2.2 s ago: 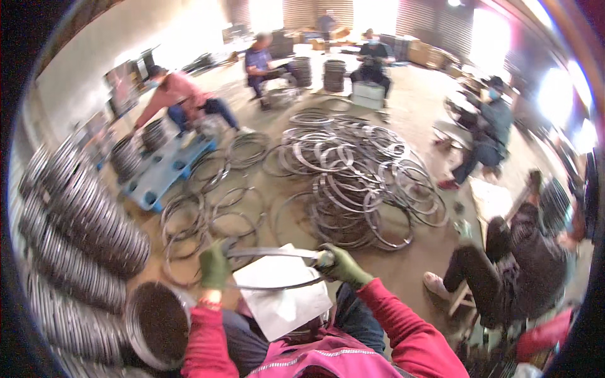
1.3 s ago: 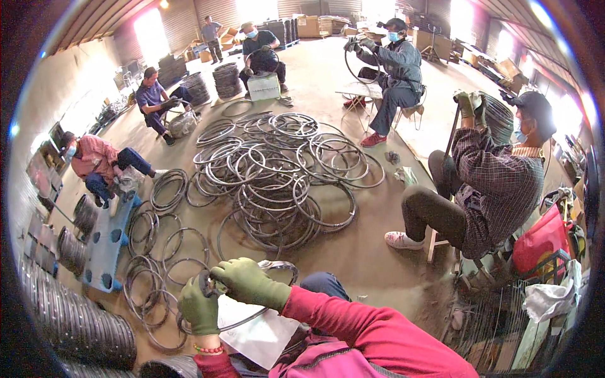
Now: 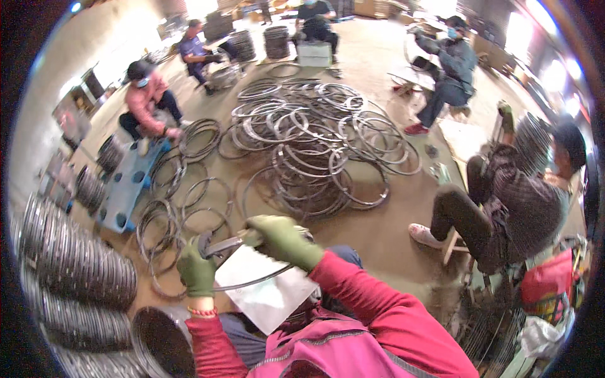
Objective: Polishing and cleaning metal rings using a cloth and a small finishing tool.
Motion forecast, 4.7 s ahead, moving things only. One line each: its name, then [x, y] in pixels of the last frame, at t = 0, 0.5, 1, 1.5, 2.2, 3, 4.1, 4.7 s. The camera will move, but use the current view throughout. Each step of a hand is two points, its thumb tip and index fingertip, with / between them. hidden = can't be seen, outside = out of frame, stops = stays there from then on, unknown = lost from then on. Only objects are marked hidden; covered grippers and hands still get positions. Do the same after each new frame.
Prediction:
metal ring: [248, 259] [239, 266] [242, 266] [247, 264] [246, 258] [248, 270] [222, 275] [225, 274]
small polishing cloth: [251, 237] [245, 246] [228, 250] [221, 253] [279, 225] [258, 245] [278, 249] [284, 246]
left hand: [211, 249]/[206, 235] [215, 253]/[212, 240] [220, 251]/[212, 240] [216, 254]/[213, 240] [199, 284]/[181, 253] [226, 258]/[218, 239] [197, 267]/[194, 252] [191, 268]/[188, 253]
right hand: [258, 243]/[251, 228] [247, 246]/[243, 236] [238, 250]/[227, 237] [234, 253]/[227, 243] [273, 236]/[273, 219] [262, 255]/[250, 233] [271, 257]/[270, 240] [275, 254]/[275, 240]

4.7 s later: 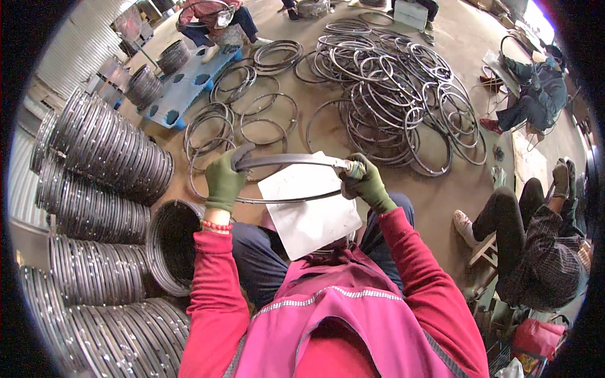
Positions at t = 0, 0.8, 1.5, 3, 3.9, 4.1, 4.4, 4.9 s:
metal ring: [282, 180] [305, 180] [323, 178] [333, 186] [324, 185] [324, 183] [326, 179] [333, 179]
small polishing cloth: [353, 171] [357, 160] [380, 170] [371, 168] [348, 168] [347, 167] [346, 163] [358, 162]
left hand: [246, 163]/[249, 146] [292, 180]/[281, 147] [327, 179]/[325, 160] [327, 183]/[328, 171] [304, 187]/[309, 176] [303, 184]/[306, 175] [302, 179]/[303, 173] [311, 179]/[317, 170]
right hand: [341, 175]/[346, 162] [347, 161]/[354, 148] [368, 169]/[373, 157] [361, 167]/[368, 156] [341, 171]/[345, 156] [341, 170]/[344, 155] [339, 163]/[345, 152] [349, 159]/[355, 150]

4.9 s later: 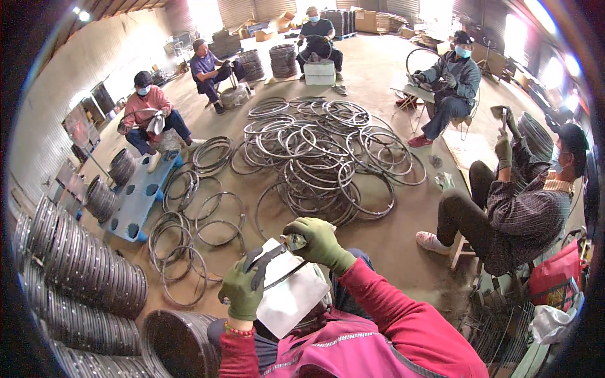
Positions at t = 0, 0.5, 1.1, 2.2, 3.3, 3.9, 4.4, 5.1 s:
metal ring: [279, 262] [278, 267] [281, 271] [274, 274] [273, 255] [349, 208] [346, 227] [344, 224]
small polishing cloth: [295, 241] [306, 241] [317, 246] [319, 248] [317, 254] [337, 227] [335, 233] [332, 235]
left hand: [262, 267]/[264, 258] [273, 260]/[259, 239] [282, 268]/[270, 260] [268, 269]/[250, 252] [271, 273]/[254, 256] [224, 321]/[217, 312] [226, 316]/[220, 311] [229, 310]/[224, 307]
right hand: [287, 241]/[290, 232] [299, 242]/[301, 229] [311, 255]/[310, 235] [310, 258]/[312, 246] [306, 261]/[310, 255] [342, 211]/[347, 209] [342, 220]/[344, 219] [336, 222]/[339, 221]

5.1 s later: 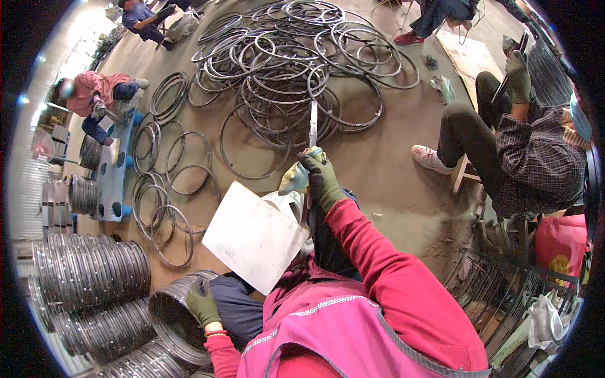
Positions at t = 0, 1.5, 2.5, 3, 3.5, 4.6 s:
metal ring: [313, 156] [388, 133] [461, 264] [459, 262] [462, 264] hidden
small polishing cloth: [299, 173] [346, 137] [465, 273] [463, 277] [483, 283] [321, 149]
left hand: [206, 284]/[201, 281] [200, 276]/[195, 272] [197, 283]/[192, 280] [201, 284]/[196, 279] [206, 290]/[199, 285] [265, 230]/[250, 217]
right hand: [301, 156]/[305, 152] [337, 147]/[347, 131] [480, 264]/[480, 263] [472, 265]/[478, 264] [491, 272]/[501, 273] [318, 136]/[320, 132]

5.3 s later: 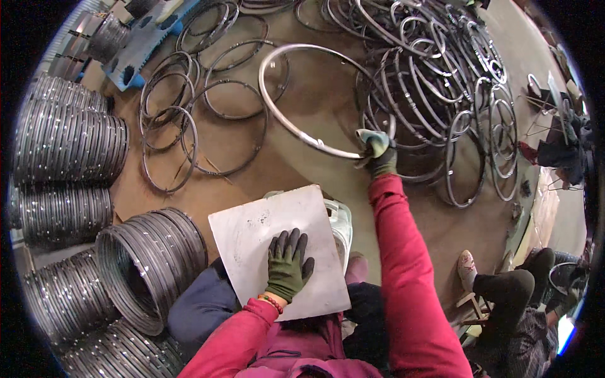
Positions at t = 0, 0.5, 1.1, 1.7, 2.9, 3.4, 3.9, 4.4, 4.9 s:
metal ring: [323, 101] [298, 154] [286, 277] [279, 301] [301, 326] [313, 338] [306, 339] [295, 338] [290, 339]
small polishing cloth: [372, 145] [395, 262] [385, 312] [387, 322] [419, 368] [435, 341] [410, 348] hidden outside
left hand: [310, 261]/[303, 236] [286, 250]/[292, 233] [147, 321]/[169, 306] [143, 346]/[166, 330] outside/[157, 374] outside outside outside outside
right hand: [374, 135]/[369, 132] [425, 237]/[406, 256] [409, 293]/[401, 302] [417, 303]/[399, 324] [437, 356]/[425, 365] [430, 338]/[427, 330] [427, 345]/[425, 327] unknown

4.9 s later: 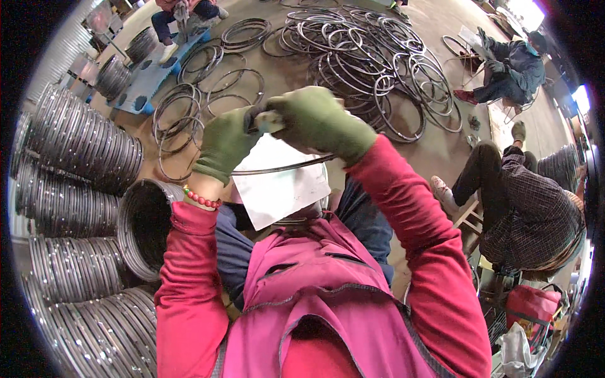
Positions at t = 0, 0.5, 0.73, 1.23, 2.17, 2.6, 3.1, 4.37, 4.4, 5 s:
metal ring: [279, 144] [276, 146] [259, 143] [267, 141] [257, 141] [253, 142] [263, 140] [282, 144] [283, 145] [272, 145]
small polishing cloth: [270, 122] [302, 124] [336, 128] [337, 131] [331, 134] [308, 135] [338, 133] [276, 135] [279, 133] [299, 142]
left hand: [261, 123]/[258, 113] [258, 129]/[255, 115] [230, 131]/[230, 115] [228, 130]/[233, 114] [211, 132]/[212, 118] [208, 140]/[210, 123] [193, 147]/[191, 128] [261, 123]/[263, 115] [257, 123]/[260, 114] [239, 128]/[243, 112]
right hand: [283, 132]/[280, 111] [308, 135]/[302, 113] [328, 132]/[331, 108] [326, 134]/[328, 114] [318, 137]/[320, 114] [300, 136]/[300, 113] [330, 131]/[333, 115] [284, 135]/[279, 115] [287, 136]/[282, 114] [296, 139]/[292, 113]

